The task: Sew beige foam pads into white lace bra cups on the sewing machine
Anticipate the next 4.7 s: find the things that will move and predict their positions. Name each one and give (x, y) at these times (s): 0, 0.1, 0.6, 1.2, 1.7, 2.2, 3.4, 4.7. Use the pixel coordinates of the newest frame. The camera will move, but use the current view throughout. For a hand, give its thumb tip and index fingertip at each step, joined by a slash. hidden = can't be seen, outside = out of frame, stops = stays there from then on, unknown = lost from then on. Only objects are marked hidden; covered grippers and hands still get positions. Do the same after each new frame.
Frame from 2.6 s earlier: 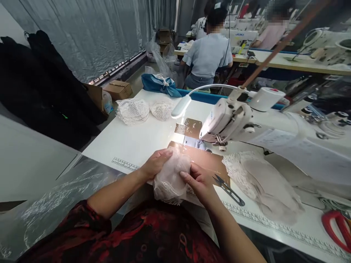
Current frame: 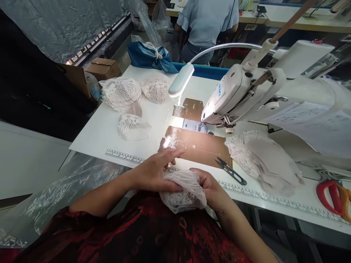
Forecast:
white lace bra cup with beige pad: (184, 191) (183, 188) (187, 170) (187, 159) (179, 172) (176, 173) hidden (187, 131)
left hand: (180, 193)/(187, 152) (180, 191)/(191, 159) (175, 177)/(181, 172) (185, 177)/(184, 171) (181, 173)/(181, 164) (182, 167)/(179, 165) unknown
right hand: (184, 191)/(182, 184) (185, 191)/(181, 180) (200, 167)/(195, 174) (203, 158)/(202, 159) (183, 170)/(182, 171) (185, 164)/(186, 170) (209, 152)/(204, 152) (207, 142)/(197, 134)

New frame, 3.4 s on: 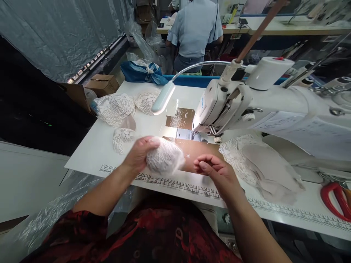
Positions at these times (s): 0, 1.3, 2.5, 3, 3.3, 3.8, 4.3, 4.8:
white lace bra cup with beige pad: hidden (180, 140) (181, 139) (179, 136) (178, 136) stops
right hand: (199, 163)/(196, 162) (201, 150)/(191, 142) (194, 152)/(187, 153) (191, 151)/(184, 150) (184, 152)/(180, 156) (190, 138)/(191, 143) (179, 144)/(178, 144) (178, 143)/(176, 142)

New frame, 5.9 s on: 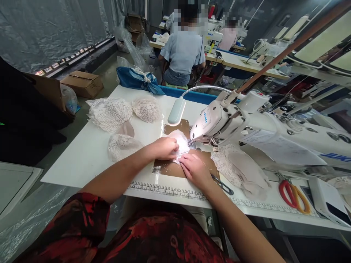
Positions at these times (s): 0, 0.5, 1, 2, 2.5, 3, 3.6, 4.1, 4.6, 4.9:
white lace bra cup with sheer lining: (124, 145) (124, 145) (124, 145) (124, 145) (124, 145) (124, 145) (115, 161) (177, 190) hidden hidden
white lace bra cup with beige pad: (178, 146) (177, 145) (176, 146) (184, 144) (183, 140) (159, 155) (156, 155) (156, 155) (126, 151) (126, 150)
white lace bra cup with beige pad: hidden hidden hidden hidden hidden hidden hidden hidden (262, 189) (180, 188)
left hand: (177, 155)/(175, 153) (176, 145)/(169, 146) (177, 154)/(174, 152) (185, 150)/(188, 149) (184, 148)/(188, 143) (157, 150)/(157, 139) (103, 167)/(103, 167) (166, 180)/(173, 178) (154, 177)/(152, 150) (150, 174)/(157, 170)
right hand: (183, 163)/(178, 161) (177, 153)/(180, 148) (183, 166)/(180, 168) (195, 158)/(186, 154) (195, 157)/(187, 150) (195, 157)/(187, 152) (182, 174)/(172, 160) (183, 185)/(175, 173) (217, 198)/(213, 193) (195, 196)/(198, 195)

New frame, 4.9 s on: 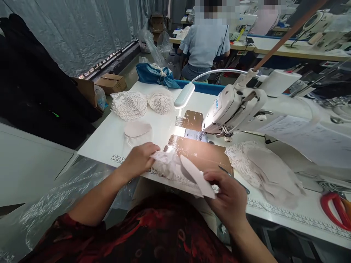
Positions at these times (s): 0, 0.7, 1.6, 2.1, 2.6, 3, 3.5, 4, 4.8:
white lace bra cup with beige pad: (184, 172) (183, 183) (184, 187) (183, 180) (185, 182) (191, 181) (175, 127) (187, 142) (188, 136)
left hand: (157, 157)/(164, 155) (173, 178)/(179, 172) (180, 179)/(182, 151) (185, 176)/(183, 172) (190, 168)/(185, 171) (193, 164)/(186, 168) (178, 126)/(174, 133) (200, 151)/(195, 154) (199, 141)/(202, 140)
right hand: (198, 181)/(200, 180) (193, 170)/(200, 169) (186, 175)/(185, 177) (189, 168)/(190, 173) (190, 167)/(191, 169) (195, 163)/(194, 166) (219, 154)/(216, 153) (206, 154)/(200, 156) (207, 151)/(198, 144)

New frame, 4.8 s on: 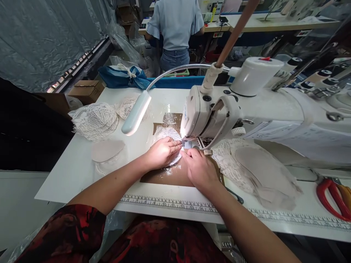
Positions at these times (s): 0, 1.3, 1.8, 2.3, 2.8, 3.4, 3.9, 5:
white lace bra cup with beige pad: (168, 147) (166, 173) (167, 171) (171, 173) (167, 162) (166, 160) (164, 161) (162, 158)
left hand: (180, 152)/(184, 148) (173, 166)/(166, 161) (164, 151)/(166, 151) (177, 164)/(181, 152) (173, 155)/(182, 147) (175, 161)/(172, 164) (174, 166)/(179, 165) (174, 167)/(183, 158)
right hand: (191, 161)/(181, 153) (189, 165)/(182, 165) (190, 167)/(183, 167) (193, 162)/(184, 156) (190, 160)/(183, 153) (194, 164)/(185, 160) (190, 171)/(183, 170) (192, 170)/(184, 169)

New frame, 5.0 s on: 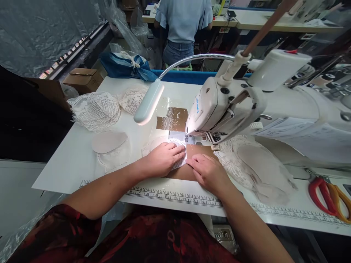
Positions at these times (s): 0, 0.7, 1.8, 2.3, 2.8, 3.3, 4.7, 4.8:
white lace bra cup with beige pad: (166, 152) (168, 147) (166, 134) (168, 150) (169, 154) (168, 153) (172, 141) (171, 140)
left hand: (178, 161)/(186, 153) (176, 152)/(185, 146) (178, 141)/(186, 138) (178, 146)/(179, 142) (182, 151)/(184, 146) (182, 153)/(184, 150) (180, 147)/(186, 143) (181, 146)/(186, 141)
right hand: (195, 165)/(186, 164) (194, 158)/(187, 158) (195, 154)/(185, 145) (197, 154)/(186, 145) (194, 156)/(184, 153) (194, 155)/(185, 148) (194, 153)/(185, 146) (194, 152)/(185, 146)

